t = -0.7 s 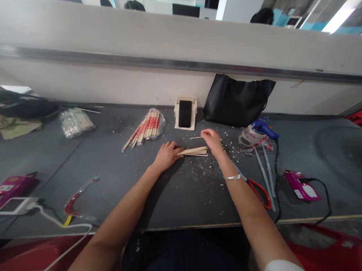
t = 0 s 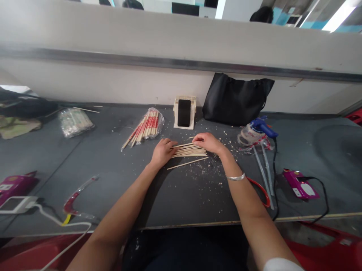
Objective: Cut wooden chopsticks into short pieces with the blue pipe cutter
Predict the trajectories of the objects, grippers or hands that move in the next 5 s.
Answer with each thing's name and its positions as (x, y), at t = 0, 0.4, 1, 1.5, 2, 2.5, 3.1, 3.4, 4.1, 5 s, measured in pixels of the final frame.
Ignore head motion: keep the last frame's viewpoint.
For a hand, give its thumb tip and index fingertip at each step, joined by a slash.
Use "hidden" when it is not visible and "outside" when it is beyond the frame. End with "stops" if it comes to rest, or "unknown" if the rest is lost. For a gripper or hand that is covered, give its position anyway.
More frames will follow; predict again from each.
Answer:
single wooden chopstick: hidden (184, 139) (186, 139) (199, 131) (202, 134) (201, 134) (201, 134) (201, 135) (201, 134) (202, 130)
left hand: (177, 147)/(178, 145) (172, 142)/(171, 141) (170, 140)/(169, 143) (140, 102)/(144, 100) (137, 97)/(147, 101) (139, 95)/(147, 97) (141, 93)/(149, 97) (146, 93)/(157, 97) (155, 93)/(160, 99) (193, 162)/(188, 144)
right hand: (194, 143)/(192, 145) (196, 139)/(195, 141) (203, 139)/(200, 140) (207, 141)/(205, 144) (209, 142)/(206, 145) (209, 142)/(206, 145) (209, 142)/(206, 145) (209, 143)/(206, 145) (209, 142)/(205, 144) (211, 139)/(206, 141)

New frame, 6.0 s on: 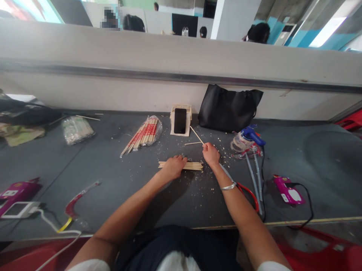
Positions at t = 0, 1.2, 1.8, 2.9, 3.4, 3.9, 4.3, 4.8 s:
bundle of bare wooden chopsticks: (181, 166) (149, 160) (147, 161) (154, 154) stops
single wooden chopstick: (197, 135) (195, 135) (189, 139) (198, 123) (198, 124) (194, 122) stops
left hand: (177, 167)/(184, 163) (157, 157)/(153, 155) (156, 158)/(151, 157) (168, 124)/(169, 120) (169, 125)/(170, 120) (169, 125)/(170, 120) (169, 124)/(170, 119) (167, 119)/(165, 118)
right hand: (206, 146)/(202, 147) (205, 144)/(201, 144) (203, 145)/(198, 144) (212, 129)/(207, 129) (213, 129)/(209, 129) (206, 125)/(202, 126) (202, 124)/(197, 124) (199, 125)/(194, 125)

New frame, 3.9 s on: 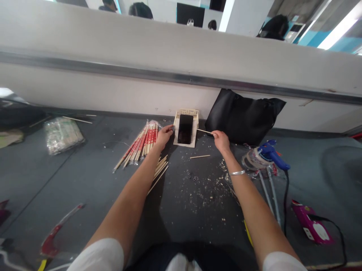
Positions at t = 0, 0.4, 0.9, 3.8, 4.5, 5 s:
single wooden chopstick: (200, 130) (199, 130) (199, 131) (200, 149) stops
left hand: (172, 132)/(174, 126) (173, 131)/(174, 126) (170, 125)/(168, 123) (164, 130)/(164, 128) stops
right hand: (214, 134)/(209, 134) (209, 132)/(204, 132) (206, 133)/(201, 132) (251, 115)/(250, 110) (230, 123)/(230, 124) unknown

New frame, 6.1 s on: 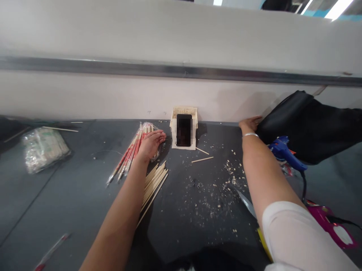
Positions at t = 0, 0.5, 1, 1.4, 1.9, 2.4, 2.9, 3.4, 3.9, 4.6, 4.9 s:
yellow and black snips: hidden hidden (242, 126) (238, 130) (223, 147) (225, 150) (225, 161) (199, 188) (199, 189) (203, 193) (203, 196)
left hand: (161, 133)/(161, 131) (161, 133)/(161, 131) (161, 133)/(161, 131) (161, 133)/(161, 131) (163, 134)/(162, 131) (170, 134)/(169, 131) (218, 179)/(213, 178) (211, 212)/(203, 195) (206, 207)/(199, 198) (207, 211)/(206, 194) (207, 211)/(207, 196)
right hand: (243, 123)/(259, 117) (245, 125)/(248, 121) (245, 126)/(241, 123) (237, 129)/(233, 128) (225, 150)/(220, 152) (222, 154)/(222, 154) (227, 169)/(225, 165) (204, 194)/(200, 186) (201, 199)/(197, 188) (209, 207)/(202, 192) (217, 208)/(202, 195)

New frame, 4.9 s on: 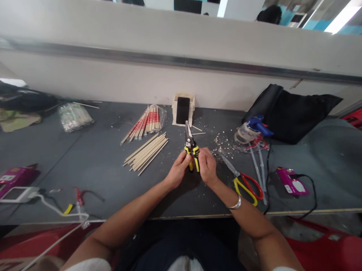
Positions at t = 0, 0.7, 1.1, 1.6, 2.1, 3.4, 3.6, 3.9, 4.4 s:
yellow and black snips: (191, 148) (191, 154) (192, 155) (190, 155) (191, 158) (190, 157) (190, 156) (190, 156) (186, 153)
left hand: (192, 155)/(195, 153) (197, 169)/(194, 158) (195, 170)/(193, 161) (191, 175)/(194, 166) (189, 177)/(194, 171) (198, 170)/(192, 171) (196, 170)/(191, 171) (200, 169)/(192, 171) (193, 166)/(191, 157)
right hand: (200, 153)/(191, 150) (193, 150)/(194, 152) (195, 150)/(194, 155) (201, 153)/(196, 145) (199, 153)/(193, 144) (189, 161)/(180, 157) (188, 163)/(178, 160) (188, 160)/(182, 151) (191, 158)/(191, 143)

